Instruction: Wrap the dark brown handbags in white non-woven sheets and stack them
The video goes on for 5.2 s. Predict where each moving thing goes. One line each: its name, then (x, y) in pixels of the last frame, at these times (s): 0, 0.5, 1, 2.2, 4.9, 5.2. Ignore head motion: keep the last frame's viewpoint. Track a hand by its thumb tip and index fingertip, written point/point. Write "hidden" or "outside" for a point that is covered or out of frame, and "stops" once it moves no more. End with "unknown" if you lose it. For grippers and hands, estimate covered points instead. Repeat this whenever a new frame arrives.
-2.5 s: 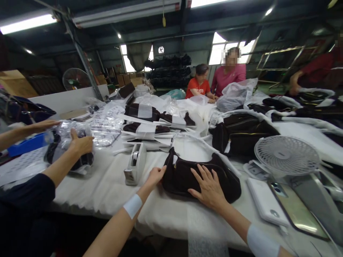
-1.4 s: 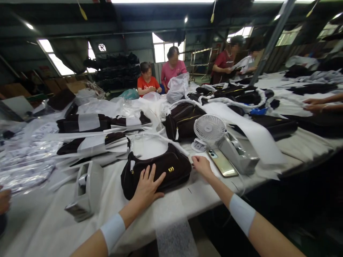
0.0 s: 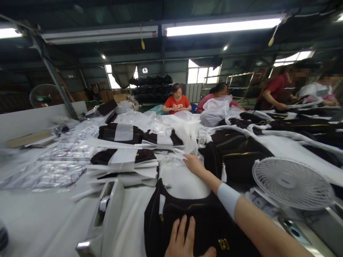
dark brown handbag: (196, 225) (197, 225) (195, 235) (199, 232) (204, 238) (204, 238)
long white non-woven sheet: hidden hidden hidden hidden (207, 204) (208, 231)
left hand: outside/(210, 236) outside/(213, 245) outside/(214, 246) (187, 188)/(185, 194) (195, 214)/(201, 207) (190, 227)/(194, 218)
right hand: (184, 159)/(183, 158) (183, 166)/(184, 170) (181, 198)/(191, 202) (187, 195)/(190, 197) (183, 198)/(184, 193) (198, 196)/(196, 186)

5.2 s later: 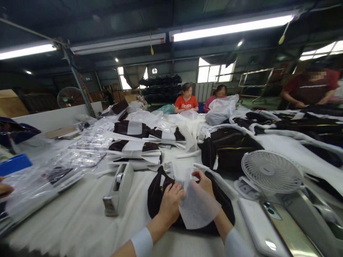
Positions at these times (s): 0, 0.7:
long white non-woven sheet: (194, 196) (191, 223)
left hand: (182, 196)/(187, 192) (180, 213)/(186, 202)
right hand: (192, 177)/(191, 171) (199, 210)/(191, 201)

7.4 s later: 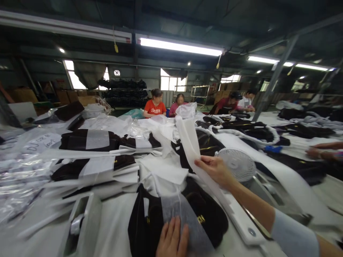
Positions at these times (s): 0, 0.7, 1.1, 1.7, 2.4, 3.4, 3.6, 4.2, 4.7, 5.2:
dark brown handbag: hidden (186, 232) (186, 217) (182, 222) (180, 222) (182, 224) (182, 224) (180, 221) (178, 218) (179, 215)
long white non-woven sheet: hidden (185, 214) (187, 213) (188, 240) (179, 220) (183, 228) (180, 225) (177, 219) (174, 213) (174, 210)
folded white padding sheet: (203, 168) outside (179, 249) hidden hidden hidden hidden hidden hidden hidden
right hand: (195, 160)/(193, 163) outside (184, 245)/(177, 238) unknown

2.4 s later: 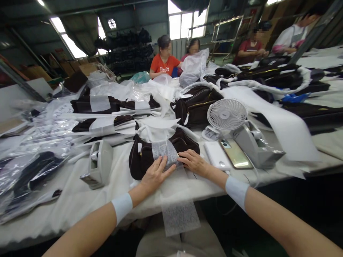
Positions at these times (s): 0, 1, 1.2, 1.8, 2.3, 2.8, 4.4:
dark brown handbag: (163, 155) (164, 155) (163, 154) (163, 154) (163, 153) (164, 151) (166, 170)
long white non-woven sheet: (166, 156) (167, 159) (165, 157) (164, 155) (163, 152) (163, 150) (166, 172)
left hand: (164, 172)/(176, 166) (163, 176)/(173, 172) (164, 176)/(174, 171) (169, 178)/(168, 164) (164, 164)/(165, 156) (164, 169)/(165, 159) (173, 197)/(171, 174)
right hand: (184, 163)/(178, 159) (188, 166)/(180, 156) (174, 172)/(166, 156) (172, 168)/(164, 155) (174, 168)/(165, 154) (173, 165)/(166, 154) (174, 172)/(171, 173)

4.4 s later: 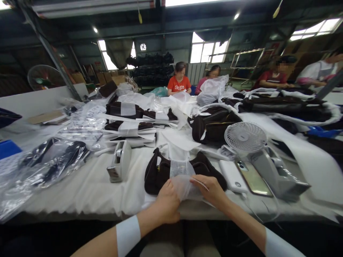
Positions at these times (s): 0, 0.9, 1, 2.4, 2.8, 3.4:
dark brown handbag: (184, 177) (184, 177) (184, 178) (175, 178) (176, 178) (182, 180)
left hand: (185, 207)/(186, 184) (201, 202)/(195, 172) (201, 207)/(193, 172) (190, 199)/(191, 181) (191, 199)/(191, 181) (197, 202)/(195, 177)
right hand: (192, 180)/(188, 182) (192, 170)/(195, 179) (192, 169)/(195, 179) (314, 184)/(319, 192) (312, 203)/(314, 209) (278, 186)/(277, 187)

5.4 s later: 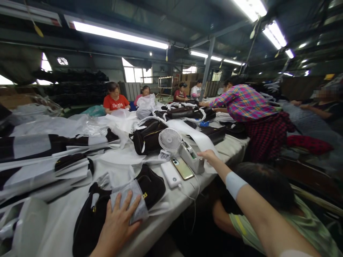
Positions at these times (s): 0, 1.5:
dark brown handbag: (121, 206) (132, 202)
left hand: (134, 216)/(140, 196) (140, 214)/(138, 190)

